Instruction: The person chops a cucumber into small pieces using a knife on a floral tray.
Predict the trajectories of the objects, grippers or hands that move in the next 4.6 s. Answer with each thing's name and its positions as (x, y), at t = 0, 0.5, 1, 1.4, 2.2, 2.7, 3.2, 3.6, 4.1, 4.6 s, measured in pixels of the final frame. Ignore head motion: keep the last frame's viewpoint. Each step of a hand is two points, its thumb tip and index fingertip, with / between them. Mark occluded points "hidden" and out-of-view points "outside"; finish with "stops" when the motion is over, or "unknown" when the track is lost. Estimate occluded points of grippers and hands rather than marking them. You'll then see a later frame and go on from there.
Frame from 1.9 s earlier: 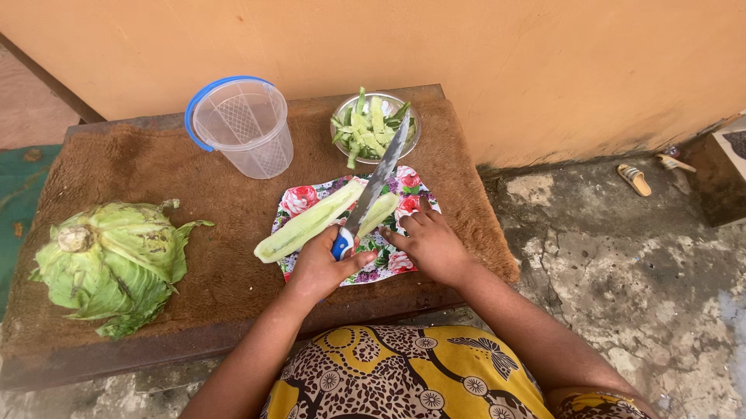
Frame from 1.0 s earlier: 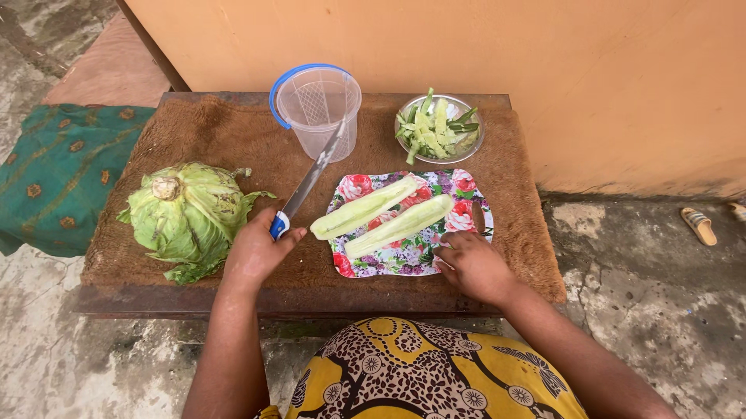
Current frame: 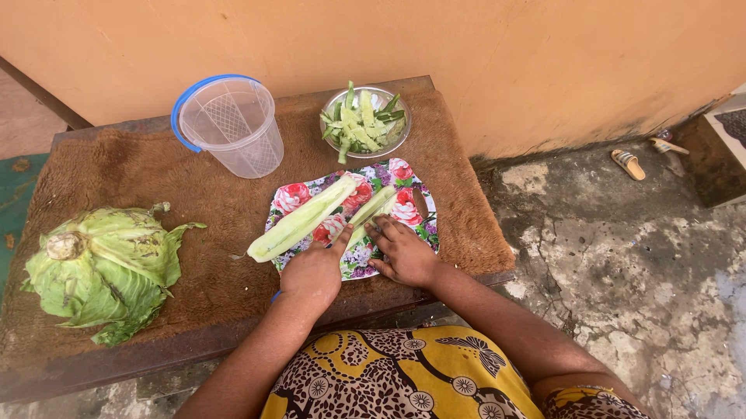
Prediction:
knife with blue and white handle: (349, 230) (348, 231) (350, 233) (341, 246) (325, 259) stops
peeled cucumber half: (366, 216) (365, 216) (367, 219) (364, 224) (356, 228) (350, 230) (352, 227) (353, 224) (354, 225) (361, 224)
left hand: (325, 265)/(348, 225) (327, 263)/(348, 225) (327, 268)/(347, 229) (316, 283)/(335, 241) (295, 302)/(320, 256) (292, 301)/(320, 255) (298, 301)/(326, 252) (290, 289)/(325, 252) (298, 298)/(326, 255) (303, 292)/(316, 250)
right hand: (371, 262)/(370, 226) (373, 260)/(371, 225) (380, 258)/(374, 226) (381, 260)/(375, 226) (379, 252)/(376, 220) (366, 245)/(348, 232) (371, 260)/(353, 234) (370, 260)/(350, 231) (382, 230)/(380, 208) (383, 236)/(381, 219)

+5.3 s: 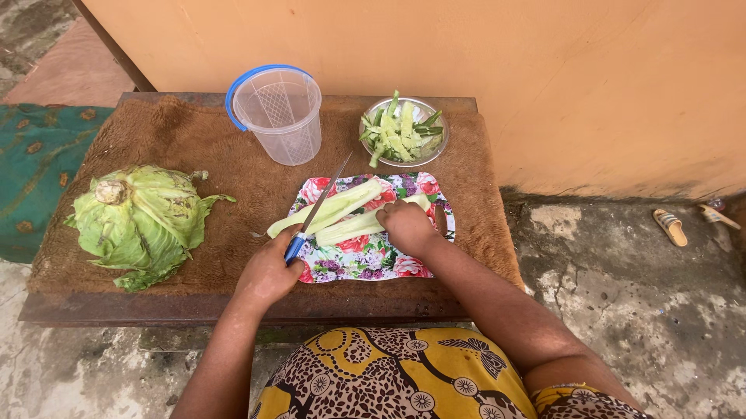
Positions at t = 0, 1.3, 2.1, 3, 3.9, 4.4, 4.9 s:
knife with blue and white handle: (312, 214) (393, 214) (344, 250) (339, 247) (305, 263) (293, 268) (300, 265)
peeled cucumber half: (369, 221) (393, 237) (390, 225) (381, 204) stops
thin cucumber strip: hidden (389, 250) (402, 240) (407, 237) (375, 250) (374, 248) (383, 249)
left hand: (301, 261)/(296, 222) (379, 249)/(374, 218) (313, 283)/(319, 259) (288, 257)/(309, 246) (270, 278)/(284, 259) (252, 299)/(288, 267) (248, 292)/(294, 264)
right hand: (397, 229)/(389, 222) (431, 232)/(425, 228) (401, 246)/(397, 237) (416, 244)/(415, 238) (384, 258)/(391, 252) (385, 255)/(388, 249) (396, 253)/(396, 248)

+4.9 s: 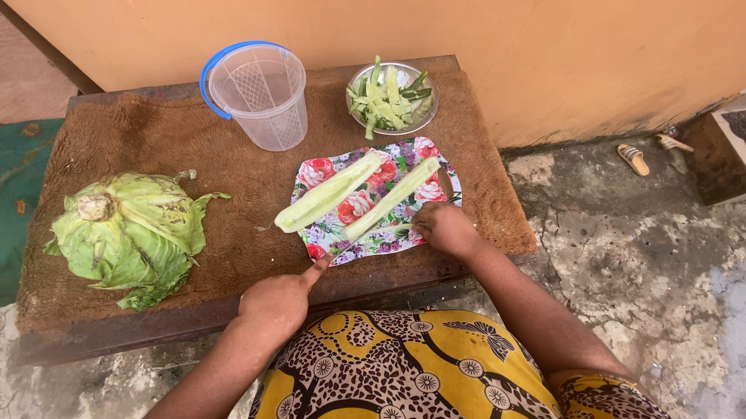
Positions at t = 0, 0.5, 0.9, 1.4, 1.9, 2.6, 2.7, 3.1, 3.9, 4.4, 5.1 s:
knife with blue and white handle: (332, 256) (318, 254) (317, 256) (357, 251) (381, 258) (368, 274) (362, 276) (354, 271) (377, 261) (383, 256) (395, 258)
thin cucumber strip: (407, 227) (417, 230) (397, 219) (419, 218) (422, 223) (474, 240) (474, 240) (474, 240) (426, 223) (423, 223) (432, 226)
left hand: (286, 291)/(325, 256) (296, 288)/(310, 257) (299, 299)/(294, 274) (340, 287)/(344, 251) (362, 316)/(370, 263) (350, 332)/(352, 278) (345, 333)/(344, 282) (339, 313)/(338, 272) (346, 323)/(361, 267) (358, 313)/(368, 263) (371, 313)/(382, 261)
right hand: (418, 229)/(417, 224) (427, 233)/(424, 227) (403, 225)/(402, 216) (432, 231)/(414, 211) (437, 232)/(418, 218) (501, 235)/(478, 212) (516, 249)/(490, 226) (503, 257)/(482, 236) (431, 231)/(435, 228) (428, 231)/(436, 229) (434, 234)/(443, 232)

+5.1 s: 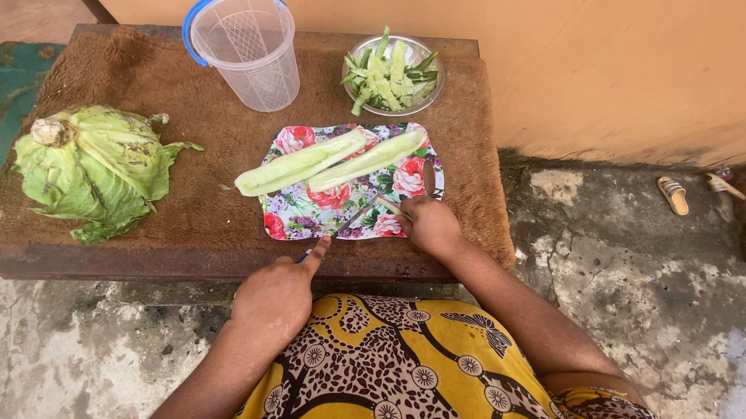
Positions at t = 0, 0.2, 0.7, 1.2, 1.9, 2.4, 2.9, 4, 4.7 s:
thin cucumber strip: (397, 211) (397, 210) (388, 200) (387, 199) (391, 204) stops
right hand: (398, 219)/(409, 219) (398, 219)/(408, 217) (387, 205)/(395, 202) (387, 205)/(397, 204) (391, 212)/(396, 210) (390, 210)/(396, 205) (392, 210)/(396, 203) (399, 215)/(400, 207) (395, 210)/(395, 201)

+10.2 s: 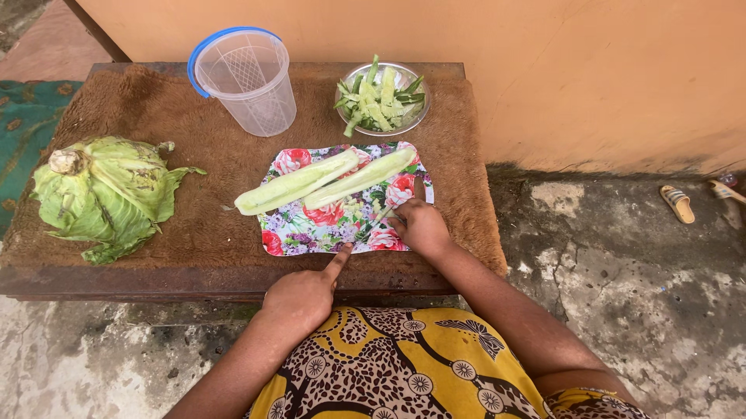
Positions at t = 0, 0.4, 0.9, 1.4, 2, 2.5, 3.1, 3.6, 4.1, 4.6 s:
knife with blue and white handle: (352, 243) (348, 241) (349, 243) (351, 242) (349, 245) (351, 239) (353, 239) (354, 243) (357, 253) (315, 262)
left hand: (323, 287)/(344, 242) (312, 281)/(341, 242) (319, 288)/(340, 246) (320, 288)/(344, 242) (315, 292)/(341, 242) (319, 287)/(349, 236) (317, 282)/(347, 239) (315, 284)/(345, 244) (317, 297)/(351, 252) (297, 305)/(291, 253)
right hand: (390, 222)/(397, 217) (394, 226)/(397, 217) (391, 224)/(396, 216) (394, 226)/(396, 218) (393, 224)/(412, 225) (398, 226)/(412, 226) (398, 222)/(413, 223) (397, 221)/(412, 225) (397, 226)/(410, 229) (404, 228)/(395, 207)

